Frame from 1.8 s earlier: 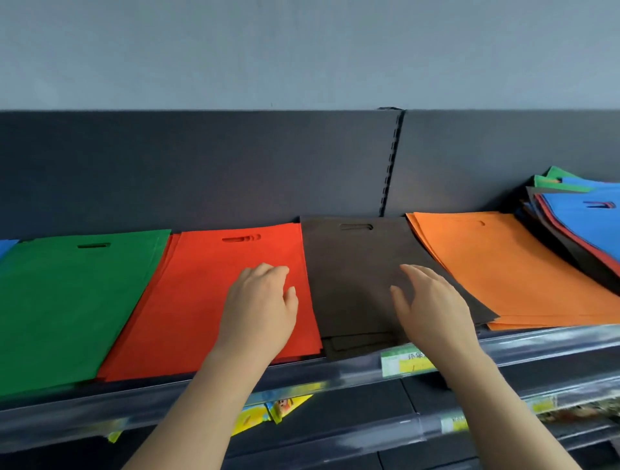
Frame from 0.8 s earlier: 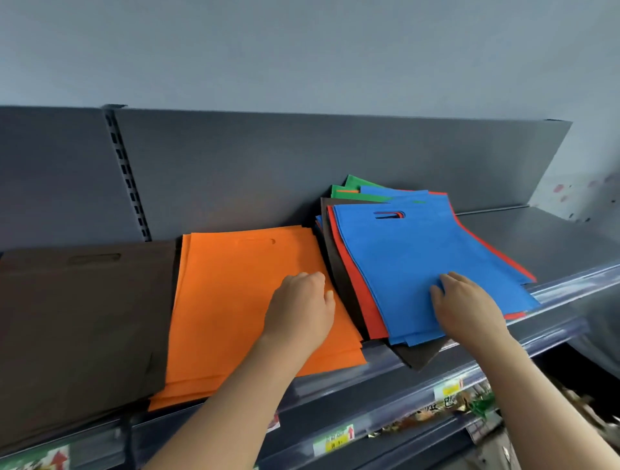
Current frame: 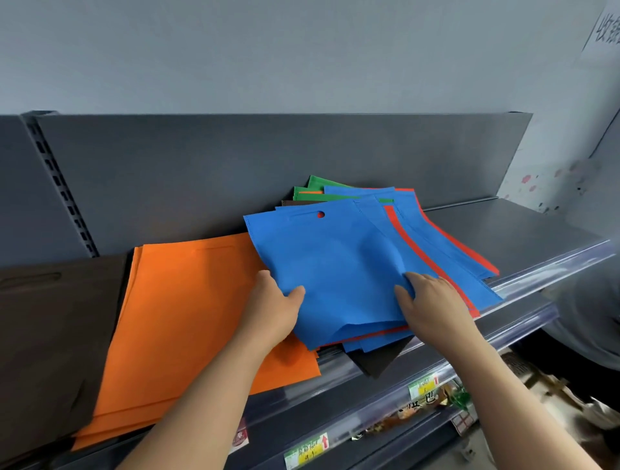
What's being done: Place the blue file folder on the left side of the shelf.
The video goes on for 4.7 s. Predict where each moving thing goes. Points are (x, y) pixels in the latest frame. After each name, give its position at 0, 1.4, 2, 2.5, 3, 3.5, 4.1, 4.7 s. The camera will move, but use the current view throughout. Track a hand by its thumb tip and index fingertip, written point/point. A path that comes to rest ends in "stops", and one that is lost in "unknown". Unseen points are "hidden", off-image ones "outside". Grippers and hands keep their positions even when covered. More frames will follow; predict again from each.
blue non-woven bags: (334, 266) (348, 231) (151, 299) outside outside outside hidden hidden
left hand: (302, 283)/(287, 276) (284, 253)/(283, 246) outside unknown
right hand: (400, 282)/(403, 280) (428, 239)/(437, 219) (227, 295)/(221, 260) outside outside outside unknown

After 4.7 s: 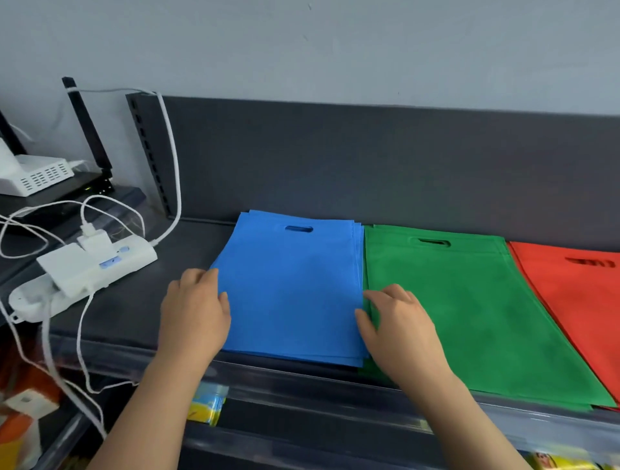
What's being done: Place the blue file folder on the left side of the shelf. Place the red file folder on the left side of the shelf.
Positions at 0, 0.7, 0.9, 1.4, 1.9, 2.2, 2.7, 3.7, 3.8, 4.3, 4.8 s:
left hand: (220, 291)/(211, 271) (520, 329)/(504, 297) outside outside outside outside outside outside outside outside outside
right hand: (359, 306)/(364, 296) outside outside outside outside outside outside outside outside outside outside

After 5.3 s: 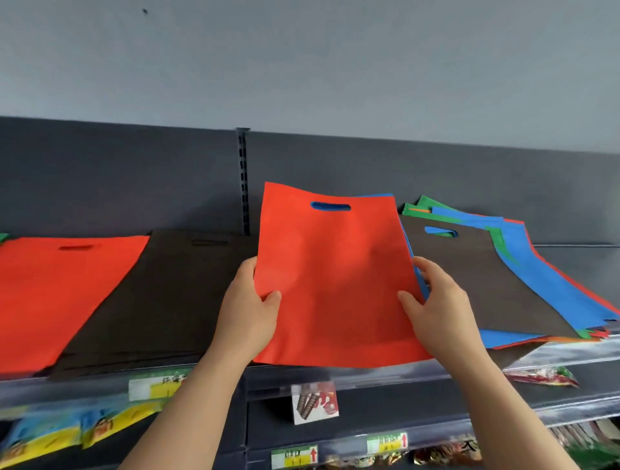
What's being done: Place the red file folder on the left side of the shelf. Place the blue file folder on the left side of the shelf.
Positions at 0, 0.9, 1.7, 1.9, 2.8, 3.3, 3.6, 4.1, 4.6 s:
red non-woven bag: (336, 279) (124, 288) (137, 300) (140, 297) (104, 292) stops
blue non-woven bags: (412, 257) (103, 255) (136, 272) (147, 269) (191, 185) (86, 257) outside outside outside
left hand: (274, 290)/(271, 257) outside outside outside (102, 257)/(106, 245) (65, 276)/(79, 266) outside outside outside
right hand: (402, 290)/(410, 255) (129, 288)/(138, 291) (153, 283)/(167, 300) (164, 282)/(169, 299) (273, 198)/(251, 195) (171, 216)/(150, 206) outside outside outside

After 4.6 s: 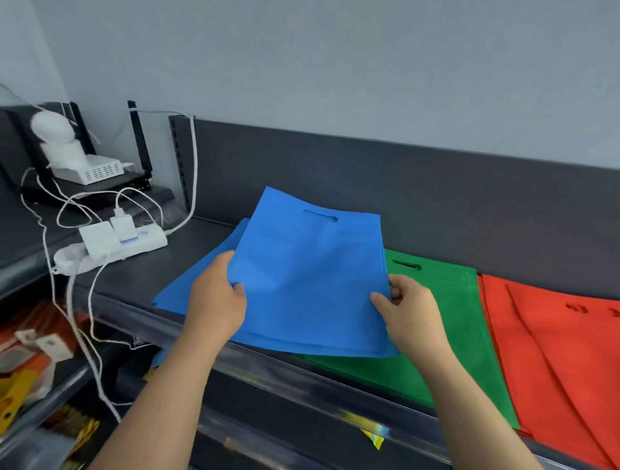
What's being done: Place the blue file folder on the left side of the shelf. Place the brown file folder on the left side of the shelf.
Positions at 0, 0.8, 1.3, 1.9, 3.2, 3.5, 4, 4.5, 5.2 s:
blue non-woven bags: (310, 276) (249, 275) (249, 275) hidden hidden hidden hidden hidden hidden
left hand: (234, 281)/(240, 250) (206, 281)/(207, 260) (374, 318)/(374, 296) outside outside outside outside outside outside
right hand: (376, 293)/(373, 284) (319, 300)/(334, 296) (455, 351)/(470, 327) outside outside unknown

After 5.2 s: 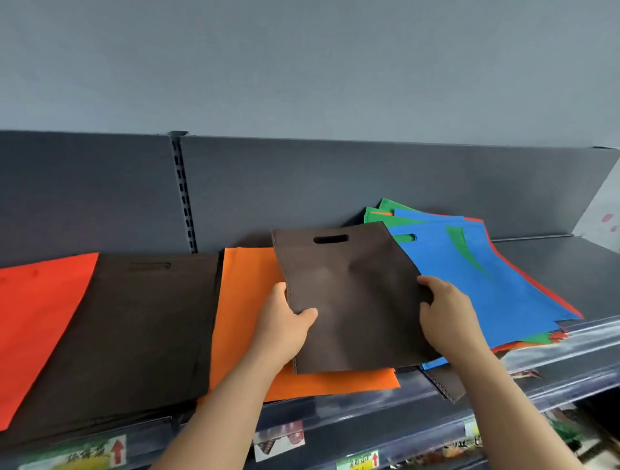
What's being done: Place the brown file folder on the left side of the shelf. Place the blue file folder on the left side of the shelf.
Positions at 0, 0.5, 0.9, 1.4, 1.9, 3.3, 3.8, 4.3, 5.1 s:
brown non-woven bag: (354, 298) (398, 300) (384, 284) (395, 286) (311, 276) (173, 319) (199, 297) stops
blue non-woven bags: (455, 271) (454, 265) (447, 268) (398, 357) (298, 358) (325, 288) (345, 282) (250, 290) outside
left hand: (315, 305)/(304, 286) (377, 304)/(364, 287) (363, 295)/(353, 284) (378, 291)/(381, 267) (246, 285)/(249, 254) (154, 345)/(138, 322) (248, 298)/(253, 319) (148, 308)/(143, 278) outside
right hand: (431, 304)/(420, 276) (481, 306)/(476, 312) (467, 298)/(481, 297) (461, 299)/(483, 286) (389, 287)/(392, 287) (390, 300)/(382, 288) (435, 283)/(417, 275) (314, 297)/(318, 284) outside

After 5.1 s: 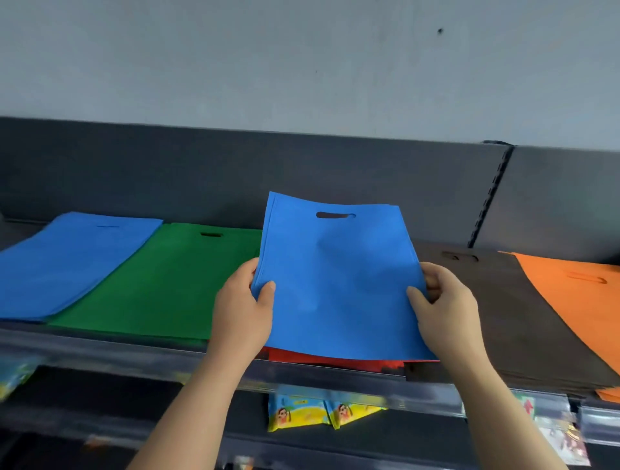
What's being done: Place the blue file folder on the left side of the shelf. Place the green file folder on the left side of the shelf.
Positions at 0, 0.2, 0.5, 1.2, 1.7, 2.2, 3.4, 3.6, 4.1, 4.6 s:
blue non-woven bags: (337, 279) (292, 273) (220, 268) (29, 267) (20, 265) outside hidden hidden hidden hidden
left hand: (269, 279)/(269, 258) (228, 278)/(225, 257) (156, 276)/(146, 256) outside outside (49, 263)/(62, 245) (470, 340)/(464, 321) (512, 321)/(503, 307) outside outside
right hand: (416, 286)/(414, 264) (366, 273)/(368, 249) (298, 265)/(297, 243) (111, 265)/(129, 246) (86, 273)/(106, 274) (115, 277)/(139, 260) (561, 373)/(576, 348) (599, 353)/(607, 336) outside outside

